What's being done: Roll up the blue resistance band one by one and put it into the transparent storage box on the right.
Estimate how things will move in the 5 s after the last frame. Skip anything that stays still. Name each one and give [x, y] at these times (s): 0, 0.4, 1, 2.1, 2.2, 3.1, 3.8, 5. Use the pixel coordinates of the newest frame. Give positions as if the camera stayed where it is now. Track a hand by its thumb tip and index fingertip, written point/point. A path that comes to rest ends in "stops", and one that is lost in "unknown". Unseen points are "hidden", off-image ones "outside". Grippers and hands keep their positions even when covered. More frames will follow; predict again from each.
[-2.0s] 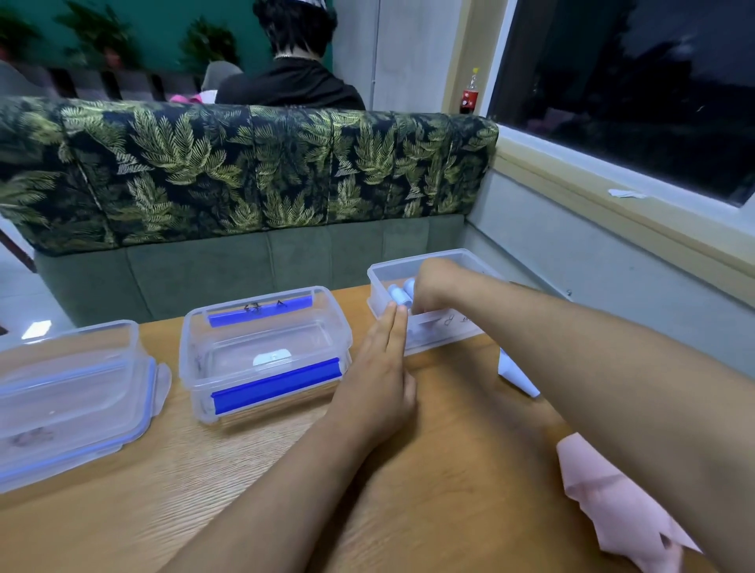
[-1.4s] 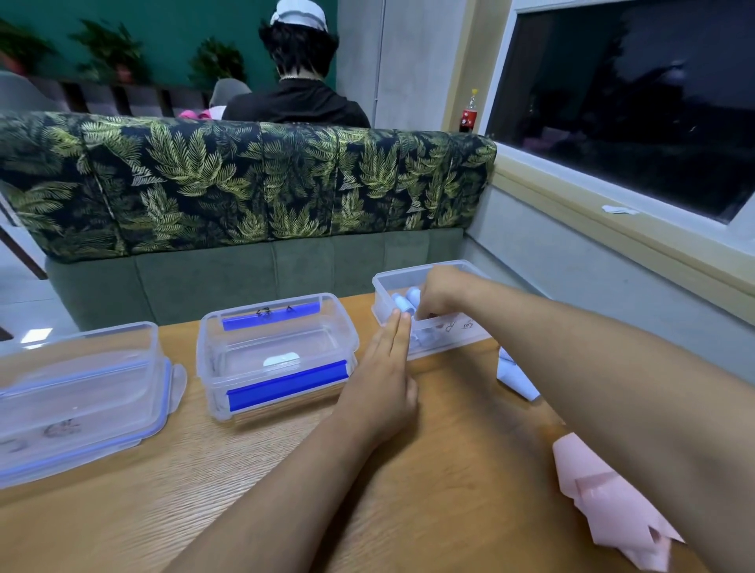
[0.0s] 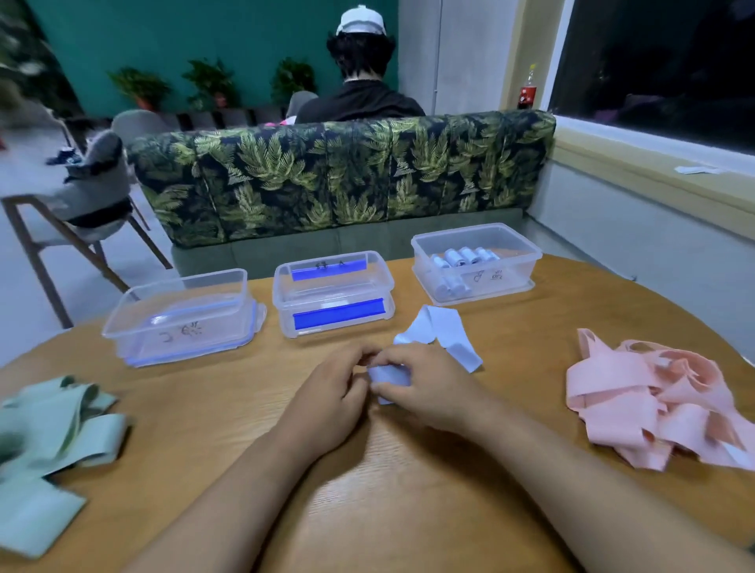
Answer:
blue resistance band: [429, 343] [414, 364] [398, 386] [298, 443] [304, 441] [388, 484] [398, 484] [405, 510]
left hand: [359, 380]/[387, 358] [336, 403]/[355, 382] [370, 402]/[367, 427] [280, 471]/[282, 464] [285, 470]/[289, 455] [354, 495]/[361, 450] [363, 532]/[384, 497] outside
right hand: [375, 383]/[369, 372] [463, 371]/[456, 342] [396, 423]/[387, 399] [395, 425]/[384, 391] [401, 435]/[388, 402] [417, 558]/[414, 548] [429, 563]/[426, 550] [449, 563]/outside

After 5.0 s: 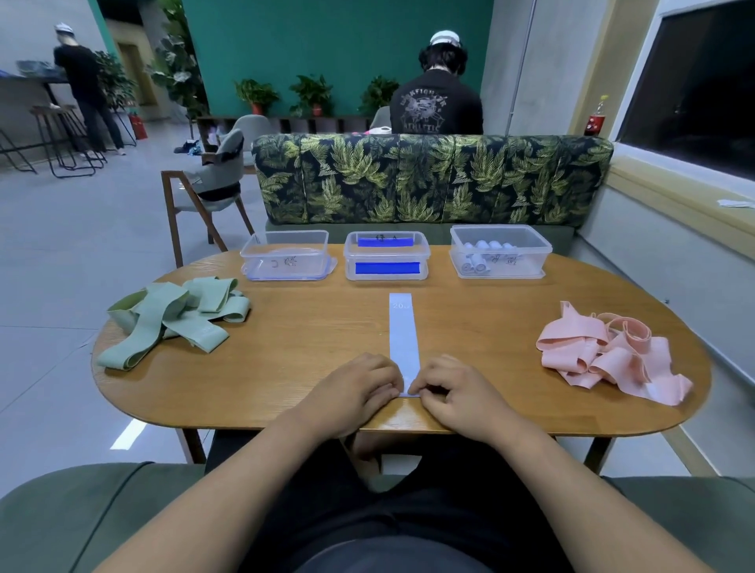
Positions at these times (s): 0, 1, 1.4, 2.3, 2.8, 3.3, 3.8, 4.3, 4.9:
blue resistance band: [403, 344] [405, 341] [404, 340] [403, 339] [402, 337] [403, 332] [403, 329] stops
left hand: [396, 386]/[399, 390] [407, 386]/[405, 389] [403, 384]/[407, 383] [386, 360]/[397, 349] [392, 360]/[395, 364] [394, 365]/[401, 363] [388, 371]/[401, 359] [386, 362]/[404, 342] [383, 367]/[403, 352]
right hand: [425, 391]/[411, 394] [412, 390]/[407, 388] [417, 388]/[409, 385] [419, 379]/[407, 374] [421, 381]/[409, 365] [430, 383]/[407, 367] [440, 380]/[412, 361] [431, 371]/[411, 347] [430, 368]/[414, 339]

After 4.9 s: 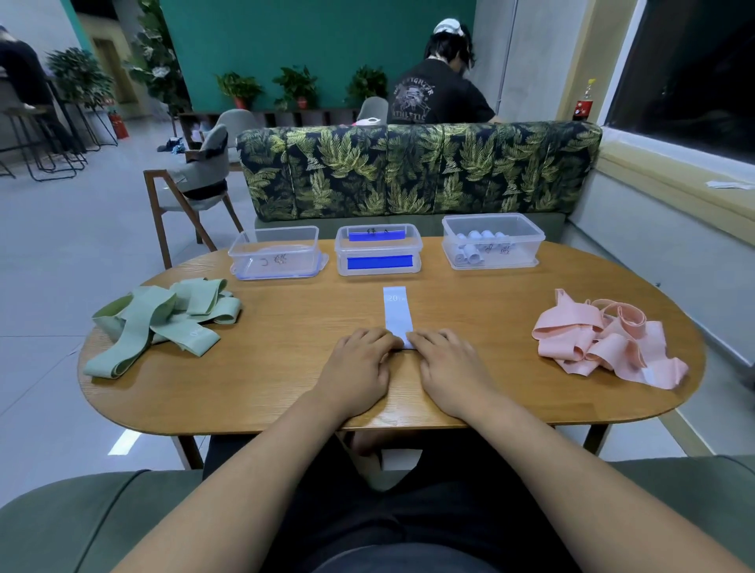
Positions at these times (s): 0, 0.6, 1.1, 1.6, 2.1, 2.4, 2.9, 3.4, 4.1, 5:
blue resistance band: [398, 319] [398, 316] [397, 312] [397, 305] [397, 300] [396, 298] [395, 294] [395, 291] [394, 285] [389, 269]
left hand: [379, 364]/[399, 347] [384, 335]/[404, 319] [377, 331]/[399, 316] [394, 325]/[391, 320] [391, 308]/[393, 300] [390, 316]/[391, 306] [389, 305]/[390, 303] [380, 303]/[390, 295] [386, 295]/[387, 284] [393, 261]/[385, 263]
right hand: [427, 363]/[409, 334] [427, 361]/[407, 339] [422, 343]/[403, 323] [423, 330]/[406, 309] [404, 318]/[405, 314] [404, 310]/[404, 310] [408, 308]/[404, 306] [405, 300]/[401, 293] [407, 291]/[398, 286] [396, 276]/[393, 266]

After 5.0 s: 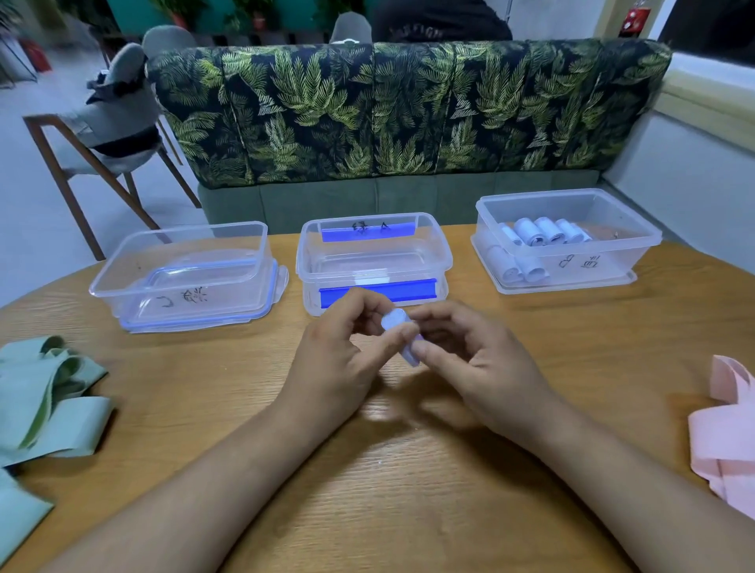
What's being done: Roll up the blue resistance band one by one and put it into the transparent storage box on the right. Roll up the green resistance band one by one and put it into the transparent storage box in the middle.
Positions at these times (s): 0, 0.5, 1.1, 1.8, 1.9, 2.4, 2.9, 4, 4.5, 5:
blue resistance band: [402, 334] [411, 325] [417, 333] [601, 221] [620, 196] [571, 258] [563, 264] [570, 268] hidden hidden
green resistance band: [26, 393] [26, 393] [26, 393] [26, 393] [26, 393] [26, 393] [26, 393] [26, 393] [26, 393] [119, 364]
left hand: [412, 323]/[393, 319] [414, 358]/[404, 293] [414, 357]/[416, 303] [537, 271]/[531, 215] [517, 276]/[527, 229] [511, 297]/[528, 232] [510, 299]/[527, 232] [277, 350]/[286, 299] outside [98, 450]/[62, 395]
right hand: [417, 346]/[410, 324] [429, 325]/[404, 315] [417, 341]/[411, 327] [597, 225]/[605, 214] [616, 199]/[622, 189] [558, 252]/[570, 246] [570, 258]/[578, 262] [340, 287]/[324, 273] [64, 399]/outside [144, 362]/[127, 355]

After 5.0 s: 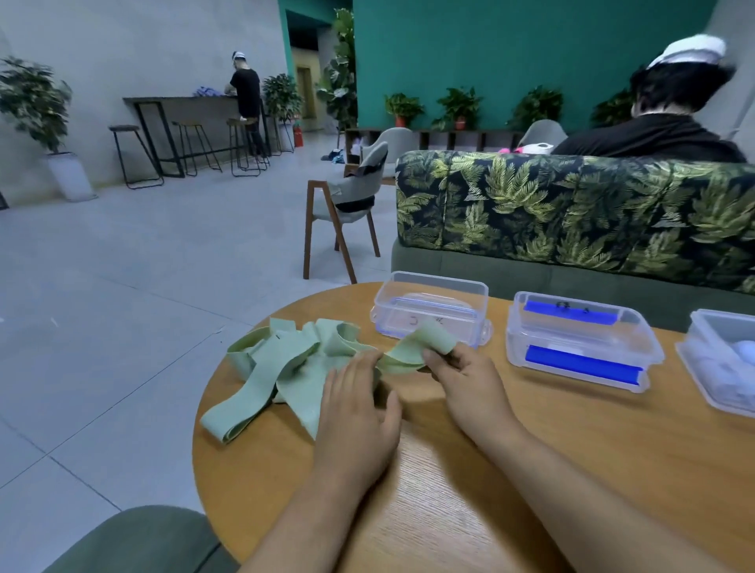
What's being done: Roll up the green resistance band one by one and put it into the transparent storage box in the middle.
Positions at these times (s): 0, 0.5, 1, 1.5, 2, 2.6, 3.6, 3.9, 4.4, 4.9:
green resistance band: [410, 350] [592, 466] [573, 506] [599, 531] [625, 553] [625, 553] outside stops
left hand: [392, 396]/[382, 356] [514, 404]/[510, 392] [529, 436]/[537, 459] [561, 501]/[574, 510] [554, 531]/[577, 521] [581, 566]/[591, 529] outside outside outside outside
right hand: [426, 353]/[417, 346] [640, 443]/[627, 427] [673, 457]/[696, 414] [635, 471]/[619, 423] [649, 486]/[627, 446] [660, 537]/[636, 486] outside outside outside outside

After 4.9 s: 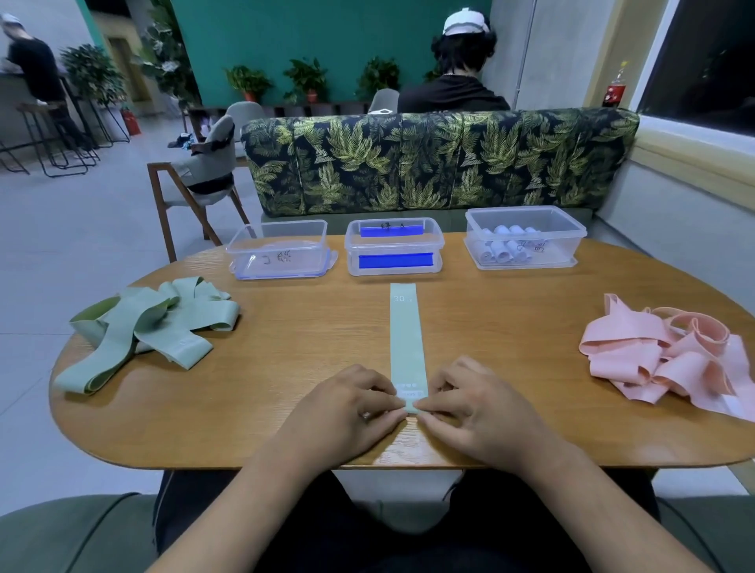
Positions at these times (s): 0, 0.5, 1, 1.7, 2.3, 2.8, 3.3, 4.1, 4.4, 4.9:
green resistance band: [407, 348] [407, 347] [406, 344] [407, 338] [406, 334] [407, 333] [407, 328] [406, 323] stops
left hand: [407, 411]/[407, 406] [406, 409]/[408, 409] [402, 402]/[411, 393] [393, 397]/[406, 380] [393, 392]/[404, 361] [390, 392]/[401, 370] [387, 381]/[401, 359] [390, 361]/[401, 351] [395, 352]/[402, 345] [396, 341]/[404, 333]
right hand: [419, 413]/[413, 411] [426, 408]/[414, 407] [424, 406]/[413, 404] [438, 394]/[421, 391] [442, 386]/[418, 377] [440, 387]/[418, 374] [427, 382]/[413, 368] [421, 356]/[408, 348] [430, 354]/[418, 339] [434, 350]/[416, 340]

